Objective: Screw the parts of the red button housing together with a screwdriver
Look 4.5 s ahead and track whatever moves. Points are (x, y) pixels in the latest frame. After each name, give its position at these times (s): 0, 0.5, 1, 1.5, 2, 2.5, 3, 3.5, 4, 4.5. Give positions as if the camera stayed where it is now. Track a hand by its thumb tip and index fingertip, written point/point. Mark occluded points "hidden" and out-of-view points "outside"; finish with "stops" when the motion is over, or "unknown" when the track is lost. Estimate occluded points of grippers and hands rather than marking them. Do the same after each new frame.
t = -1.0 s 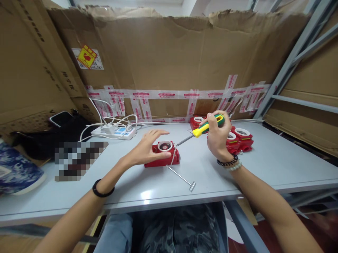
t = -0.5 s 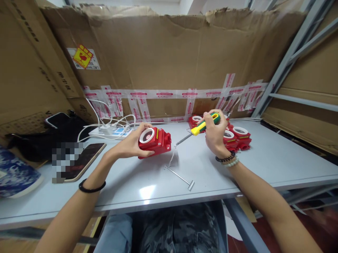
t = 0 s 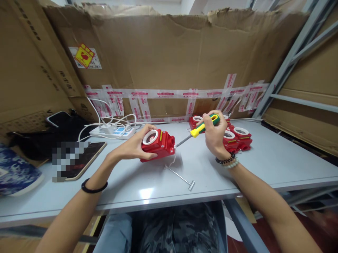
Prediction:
green and yellow screwdriver: (199, 131) (199, 131) (193, 135) (190, 147) (190, 148) (188, 145) (188, 144) (185, 123) (156, 116) (150, 116)
red button housing with white ring: (158, 145) (157, 146) (153, 148) (147, 153) (147, 153) (147, 152) (148, 153) (155, 156) (146, 159) (144, 160)
left hand: (156, 154)/(157, 133) (157, 154)/(157, 134) (153, 155)/(153, 136) (148, 161)/(149, 141) (148, 161)/(148, 141) (147, 160)/(147, 140) (147, 160)/(148, 140) (156, 163)/(149, 139) (149, 157)/(153, 148) (147, 156)/(154, 151)
right hand: (204, 113)/(208, 116) (205, 113)/(210, 115) (198, 124)/(205, 120) (197, 139)/(208, 149) (198, 138)/(201, 145) (194, 139)/(196, 140) (194, 138)/(196, 136) (182, 98)/(190, 108) (143, 93)/(163, 101) (134, 91)/(141, 91)

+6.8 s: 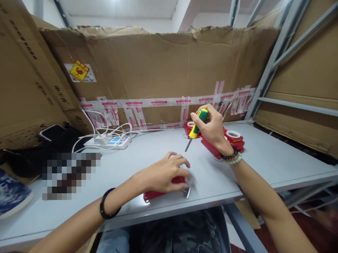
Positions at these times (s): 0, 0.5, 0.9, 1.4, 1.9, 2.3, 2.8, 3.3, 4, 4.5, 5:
green and yellow screwdriver: (195, 130) (187, 138) (188, 141) (205, 157) (216, 156) (199, 135) (195, 138) (193, 140) (187, 138) (188, 136) (187, 148)
red button housing with white ring: (165, 186) (163, 179) (164, 179) (164, 179) (162, 174) (154, 167) (154, 168) (154, 168) (152, 167) (149, 164) (150, 156)
left hand: (187, 186)/(188, 183) (155, 155)/(157, 150) (167, 188)/(171, 157) (164, 191)/(173, 163) (161, 185)/(164, 156) (153, 178)/(150, 148) (152, 177)/(150, 150) (152, 178)/(151, 151) (150, 181)/(150, 151) (147, 175)/(150, 149) (147, 165)/(154, 142)
right hand: (192, 114)/(197, 115) (182, 128)/(188, 126) (185, 126)/(190, 124) (204, 142)/(210, 142) (220, 143)/(228, 146) (202, 120)/(209, 122) (196, 122)/(204, 124) (194, 123)/(201, 124) (188, 134)/(193, 123) (191, 130)/(195, 118) (187, 140)/(188, 133)

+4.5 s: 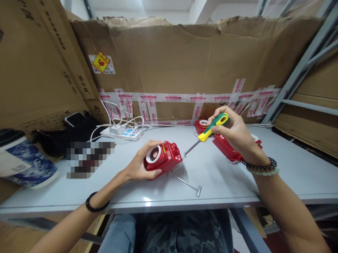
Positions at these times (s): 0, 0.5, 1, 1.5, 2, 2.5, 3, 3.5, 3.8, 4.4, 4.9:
green and yellow screwdriver: (206, 134) (203, 146) (197, 154) (204, 151) (215, 140) (192, 137) (192, 141) (189, 141) (185, 144) (188, 145) (188, 142)
red button housing with white ring: (163, 158) (163, 151) (173, 161) stops
metal T-handle wrench with chain: (187, 183) (187, 183) (187, 183) (191, 186) (186, 187) (178, 187) stops
left hand: (161, 169)/(165, 143) (160, 159)/(168, 137) (183, 181)/(187, 169) (187, 188)/(187, 191) (181, 182)/(181, 181) (177, 167)/(180, 147) stops
right hand: (211, 128)/(216, 116) (204, 138)/(205, 131) (197, 146)/(198, 138) (204, 142)/(204, 134) (216, 125)/(220, 119) (188, 125)/(191, 122) (189, 128)/(192, 125) (180, 126)/(190, 125) (182, 128)/(185, 128) (185, 140)/(181, 133) (181, 132)/(185, 125)

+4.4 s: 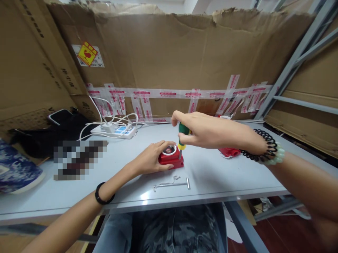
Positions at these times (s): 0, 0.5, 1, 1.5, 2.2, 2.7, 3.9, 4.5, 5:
green and yellow screwdriver: (182, 142) (182, 138) (184, 140) (181, 138) (182, 138) (183, 136) (190, 134) (185, 151) (184, 153)
right hand: (179, 136)/(175, 129) (175, 129)/(179, 121) (180, 138)/(173, 124) (176, 132)/(179, 127) (173, 125)/(178, 119) (179, 124)/(182, 114) (186, 123)/(184, 115) (178, 157)/(181, 158) (181, 158)/(182, 160)

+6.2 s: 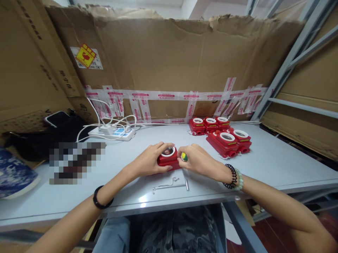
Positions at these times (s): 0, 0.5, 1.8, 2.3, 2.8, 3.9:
green and yellow screwdriver: (184, 157) (185, 172) (201, 156) (192, 130) (189, 133) (180, 133)
left hand: (172, 167)/(176, 147) (171, 167)/(175, 147) (171, 165)/(175, 156) (174, 169)/(175, 142) stops
right hand: (183, 159)/(180, 159) (181, 177)/(185, 179) (193, 157)/(187, 156) (193, 111)/(192, 109) (189, 114)/(189, 112) (174, 122)/(180, 121)

